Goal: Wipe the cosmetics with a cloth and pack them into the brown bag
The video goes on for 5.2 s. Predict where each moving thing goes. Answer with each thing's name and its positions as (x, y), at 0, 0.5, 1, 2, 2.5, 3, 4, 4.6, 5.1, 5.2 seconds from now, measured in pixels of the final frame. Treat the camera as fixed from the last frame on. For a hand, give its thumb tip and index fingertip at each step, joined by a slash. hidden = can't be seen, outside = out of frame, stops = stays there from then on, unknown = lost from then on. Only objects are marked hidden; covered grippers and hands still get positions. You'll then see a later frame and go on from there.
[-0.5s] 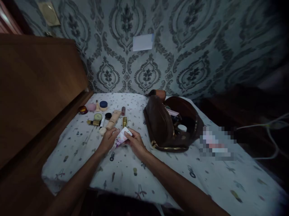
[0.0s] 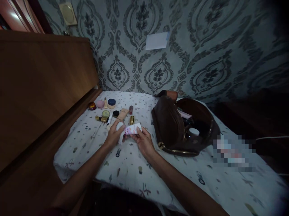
pink and white cosmetic tube: (133, 129) (125, 137) (128, 134) (135, 127) (135, 124) (134, 125) (132, 131) (131, 132) (130, 131) (127, 133)
white wiping cloth: (120, 127) (114, 126) (122, 133) (126, 134) (126, 136) (127, 138) (121, 134) (119, 130) (117, 127) (118, 126)
left hand: (127, 124)/(124, 124) (115, 119)/(118, 124) (122, 123)/(124, 124) (131, 132)/(129, 133) (132, 131)/(130, 133) (130, 129)/(127, 137) (124, 123)/(123, 126) unknown
right hand: (137, 127)/(136, 127) (125, 138)/(127, 137) (125, 137)/(129, 137) (130, 133)/(131, 128) (131, 132)/(129, 131) (134, 131)/(133, 134) (136, 130)/(135, 133) (138, 127)/(137, 133) (132, 131)/(132, 133) (129, 134)/(129, 137)

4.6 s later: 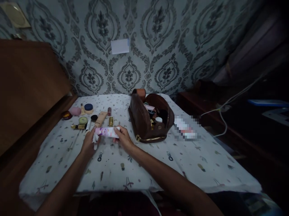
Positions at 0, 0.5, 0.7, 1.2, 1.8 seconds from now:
pink and white cosmetic tube: (107, 132) (106, 131) (104, 134) (104, 139) (132, 120)
white wiping cloth: (96, 133) (93, 131) (94, 130) (99, 145) (116, 130)
right hand: (113, 126)/(114, 132) (108, 132)/(109, 133) (106, 135)/(106, 137) (103, 139)/(108, 147) (142, 118)/(138, 127)

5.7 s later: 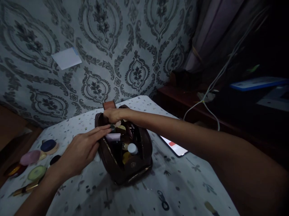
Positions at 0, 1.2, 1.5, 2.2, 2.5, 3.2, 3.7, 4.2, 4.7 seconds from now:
white wiping cloth: (97, 156) (67, 202) outside hidden hidden outside outside outside outside
gold and black cosmetic bottle: (25, 190) (25, 190) (25, 190) (27, 190) (26, 190) (23, 203) (62, 204) (61, 209) (57, 212)
brown cosmetics bag: (125, 147) (119, 145) stops
left hand: (97, 140)/(112, 129) (60, 198)/(71, 190) (39, 212)/(52, 203) (23, 190)/(28, 183) (21, 198)/(26, 188) (10, 210)/(23, 202) outside/(54, 205) (47, 214)/(54, 214) (42, 214)/outside

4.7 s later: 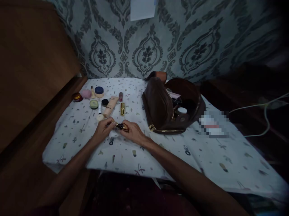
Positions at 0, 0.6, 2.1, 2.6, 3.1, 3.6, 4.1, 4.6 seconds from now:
white wiping cloth: (113, 134) (113, 133) (112, 134) (112, 134) (111, 134) (106, 121) (119, 123) (122, 124)
gold and black cosmetic bottle: (121, 126) (121, 125) (121, 124) (121, 125) (121, 125) (123, 119) (126, 123) (126, 119)
left hand: (116, 122)/(113, 128) (115, 120)/(113, 126) (117, 123)/(117, 121) (117, 122)/(115, 125) (117, 123)/(116, 125) (106, 110)/(108, 112) (117, 114)/(118, 112) (122, 118)/(123, 115)
right hand: (119, 130)/(124, 130) (120, 129)/(123, 125) (120, 128)/(123, 126) (120, 128)/(123, 127) (119, 129)/(123, 129) (124, 119)/(122, 124) (121, 125)/(123, 129) (123, 122)/(127, 122)

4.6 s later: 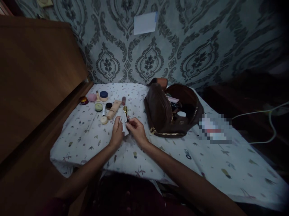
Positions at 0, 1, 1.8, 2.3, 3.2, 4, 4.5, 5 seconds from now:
white wiping cloth: (124, 125) (121, 124) (119, 123) (114, 122) (119, 124) (123, 129) (143, 141) (174, 134)
gold and black cosmetic bottle: (128, 121) (125, 126) (129, 120) (122, 122) (129, 119) (125, 119) (158, 124) (209, 128)
left hand: (124, 120)/(125, 117) (124, 119)/(125, 121) (123, 118)/(123, 121) (115, 115)/(118, 120) (124, 121)/(124, 120) (124, 121)/(126, 123) (146, 130)/(147, 132) (166, 135)/(177, 127)
right hand: (125, 123)/(129, 123) (126, 122)/(125, 120) (133, 116)/(131, 116) (124, 124)/(125, 123) (134, 114)/(132, 117) (125, 128)/(124, 126) (153, 124)/(155, 127) (231, 121)/(218, 126)

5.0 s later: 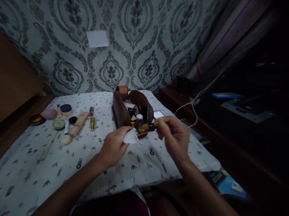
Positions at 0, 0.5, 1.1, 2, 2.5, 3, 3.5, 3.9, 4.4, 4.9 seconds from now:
white wiping cloth: (131, 137) (140, 140) (142, 144) (142, 143) (142, 143) (149, 140) hidden hidden hidden hidden
gold and black cosmetic bottle: (148, 128) (147, 108) (137, 115) (137, 112) (140, 109) (141, 107) (150, 104) (140, 115) (138, 117) (148, 106)
left hand: (125, 140)/(133, 130) (129, 140)/(141, 130) (129, 145)/(142, 132) (128, 143)/(141, 132) (127, 143)/(141, 132) (137, 140)/(145, 134) (135, 141)/(146, 132) (139, 142)/(147, 133) (136, 144)/(145, 135) (134, 143)/(144, 134)
right hand: (158, 120)/(154, 124) (154, 100)/(151, 104) (135, 116)/(139, 119) (138, 112)/(139, 112) (140, 108)/(140, 109) (141, 104)/(141, 105) (150, 94)/(150, 95) (140, 111)/(141, 109) (136, 120)/(135, 116) (148, 109)/(148, 103)

